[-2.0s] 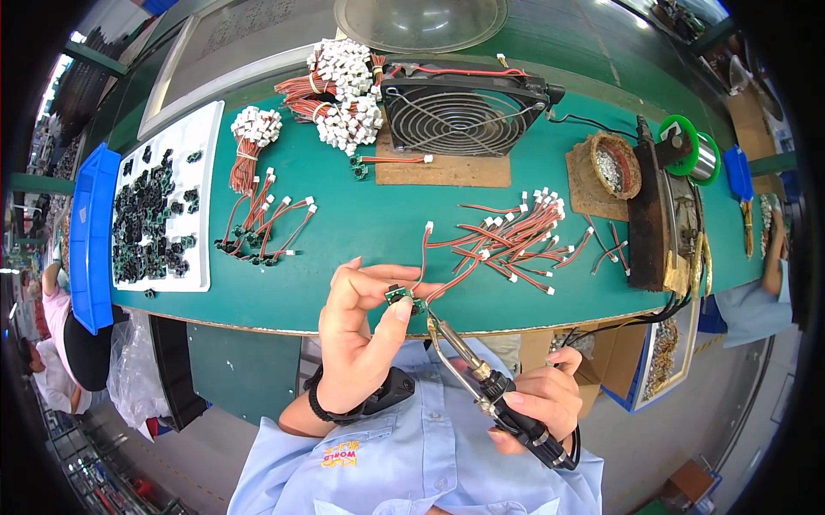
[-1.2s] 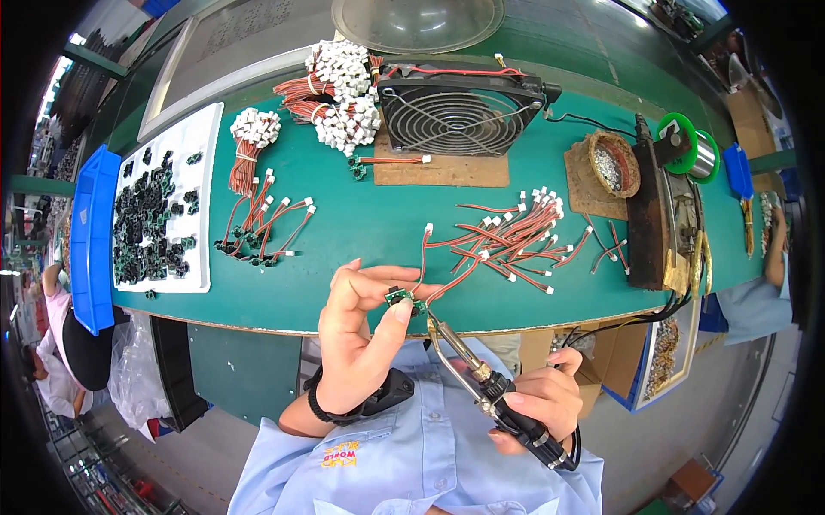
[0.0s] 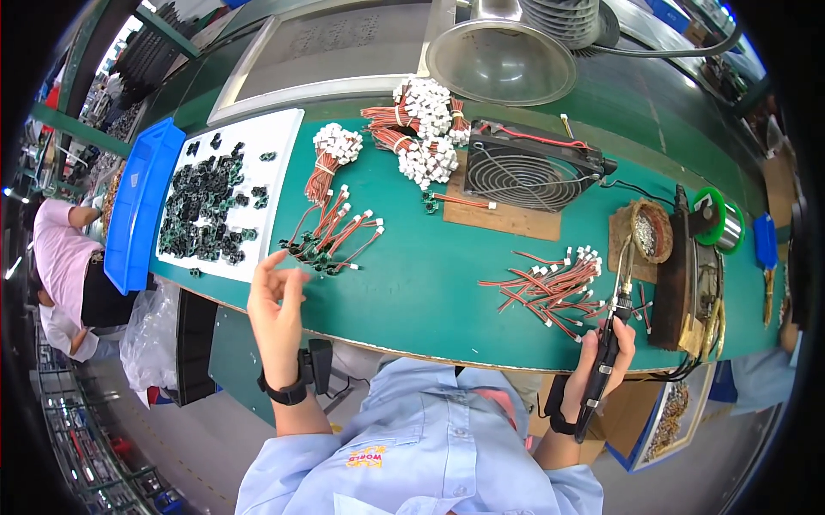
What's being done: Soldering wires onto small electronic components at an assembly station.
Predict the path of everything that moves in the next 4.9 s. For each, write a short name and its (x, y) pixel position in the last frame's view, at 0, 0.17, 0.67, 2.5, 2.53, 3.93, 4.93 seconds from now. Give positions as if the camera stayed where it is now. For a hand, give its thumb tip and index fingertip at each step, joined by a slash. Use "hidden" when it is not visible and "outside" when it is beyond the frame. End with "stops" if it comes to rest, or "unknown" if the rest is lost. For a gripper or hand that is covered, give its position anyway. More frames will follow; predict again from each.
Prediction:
bunch of wired circuit boards: (329, 238) (329, 238) (355, 244) (307, 41) stops
left hand: (299, 272)/(289, 256) (297, 264)/(272, 237) (350, 265)/(349, 239) (186, 198)/(162, 213) (184, 207)/(163, 218) (233, 213)/(208, 219) (212, 213)/(200, 212)
right hand: (590, 337)/(613, 319) (588, 335)/(612, 320) (585, 341)/(609, 325) (602, 325)/(620, 315) (601, 324)/(619, 314) (599, 335)/(616, 323) (583, 332)/(595, 326)

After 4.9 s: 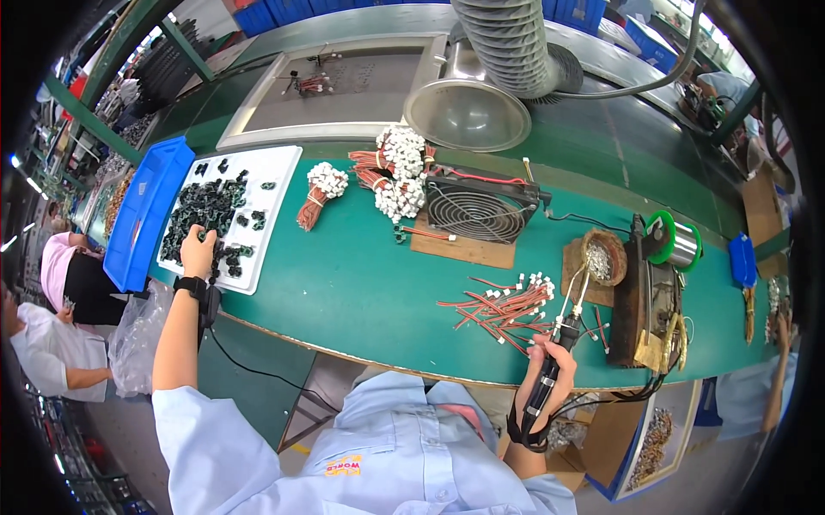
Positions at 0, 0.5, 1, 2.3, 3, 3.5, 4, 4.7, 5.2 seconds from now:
soldering iron: (559, 345) (562, 343) (563, 346) (564, 355) (560, 351) (558, 348) (555, 348) (558, 342) (517, 337)
handful of small green circuit boards: (200, 233) (347, 248) (410, 288) (406, 295) stops
handful of small green circuit boards: hidden hidden hidden (231, 194) (238, 192) (230, 189) (381, 280) (404, 282) (404, 282)
left hand: (213, 230)/(202, 227) (350, 255)/(342, 238) (409, 309)/(408, 265) (257, 195)/(226, 195) (260, 198)/(235, 195) (244, 193)/(229, 192) (387, 294)/(388, 268) (352, 336)/(342, 283) (473, 371)/(495, 330)

